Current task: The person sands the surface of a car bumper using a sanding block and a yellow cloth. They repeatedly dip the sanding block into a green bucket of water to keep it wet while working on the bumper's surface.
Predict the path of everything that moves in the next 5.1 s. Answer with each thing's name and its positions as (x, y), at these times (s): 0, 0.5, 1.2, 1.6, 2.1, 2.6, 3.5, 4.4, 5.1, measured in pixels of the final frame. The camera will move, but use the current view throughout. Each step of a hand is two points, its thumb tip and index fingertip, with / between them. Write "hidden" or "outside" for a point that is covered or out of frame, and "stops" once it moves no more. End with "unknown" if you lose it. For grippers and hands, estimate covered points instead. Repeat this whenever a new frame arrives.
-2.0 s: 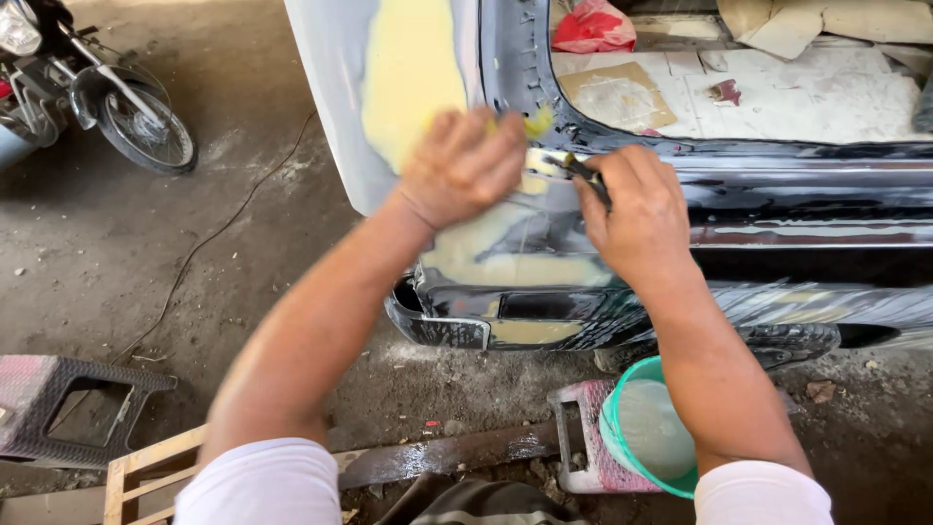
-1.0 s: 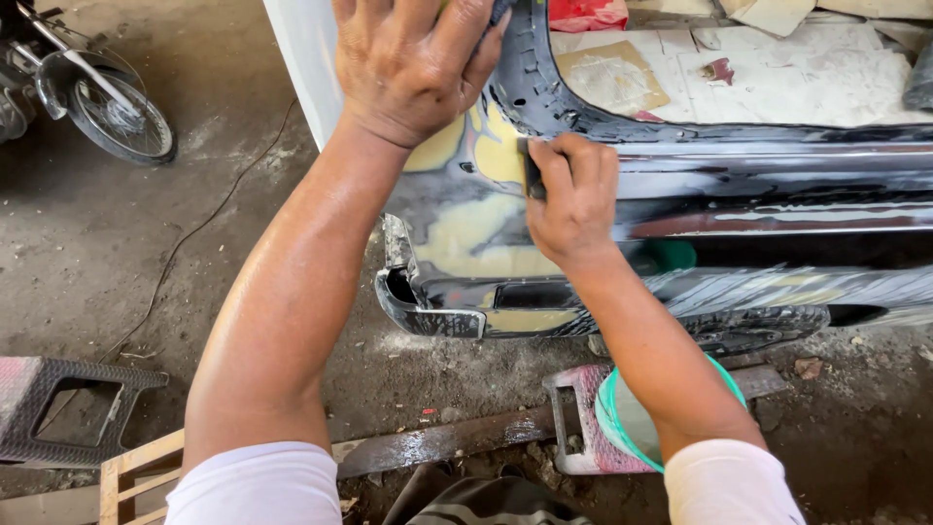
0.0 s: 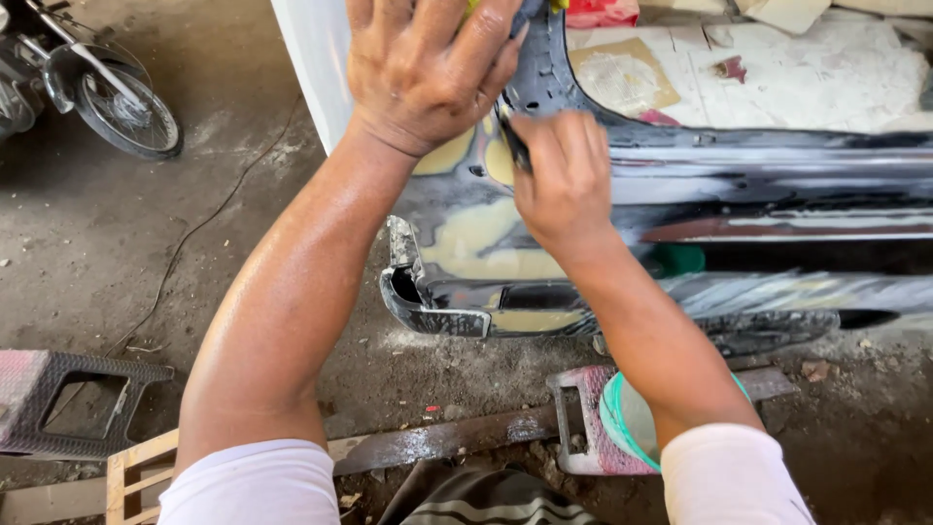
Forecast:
yellow and grey cloth: (525, 9) (519, 10) (525, 10) (531, 9) (520, 2) (520, 9) (501, 12) (489, 111) (482, 123)
black sanding block: (515, 143) (592, 119) (505, 154) (510, 141) (527, 166) (521, 140) (528, 185) (525, 157) (524, 168)
left hand: (488, 44)/outside (488, 35)/outside (494, 38)/outside (504, 38)/outside (499, 49)/outside (506, 49)/outside (491, 56)/outside (485, 133)/(473, 94) (484, 146)/(473, 108)
right hand: (521, 152)/(512, 114) (584, 115)/(589, 82) (498, 149)/(509, 136) (516, 151)/(516, 133) (527, 157)/(534, 150) (522, 147)/(529, 135) (525, 169)/(529, 161) (515, 151)/(524, 144) (514, 163)/(525, 156)

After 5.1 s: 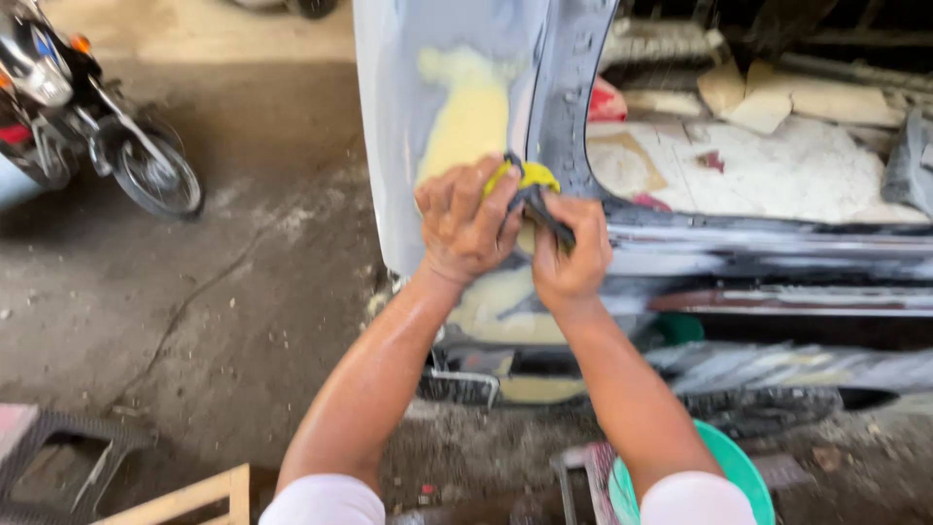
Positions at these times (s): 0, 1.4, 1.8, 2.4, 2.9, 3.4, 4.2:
yellow and grey cloth: (520, 181) (515, 170) (519, 170) (528, 165) (531, 167) (550, 151) (597, 222)
black sanding block: (551, 220) (549, 204) (561, 209) (561, 207) (562, 214) (565, 225) (659, 249)
left hand: (519, 200)/(514, 169) (517, 191)/(507, 168) (521, 190)/(510, 168) (526, 189)/(517, 164) (515, 199)/(515, 158) (534, 175)/(546, 140) (588, 241)/(589, 220)
right hand: (542, 216)/(554, 210) (549, 210)/(558, 194) (559, 219)/(570, 191) (559, 213)/(567, 190) (573, 231)/(570, 198) (580, 242)/(571, 209) (650, 250)/(664, 226)

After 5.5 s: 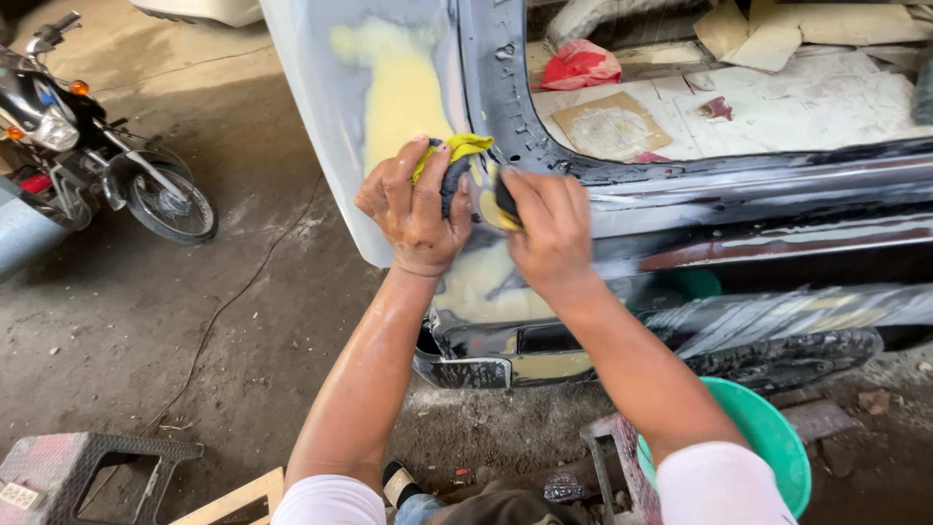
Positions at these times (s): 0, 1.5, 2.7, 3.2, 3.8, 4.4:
yellow and grey cloth: (453, 159) (437, 176) (425, 178) stops
black sanding block: (506, 201) (487, 215) (475, 180) (466, 160) (461, 140) (480, 188)
left hand: (463, 177)/(443, 149) (445, 189)/(426, 164) (432, 193)/(409, 169) stops
right hand: (514, 212)/(503, 169) (502, 221)/(485, 188) (461, 172)/(464, 147) (460, 166)/(464, 143) (453, 144)/(460, 124) (469, 173)/(475, 154)

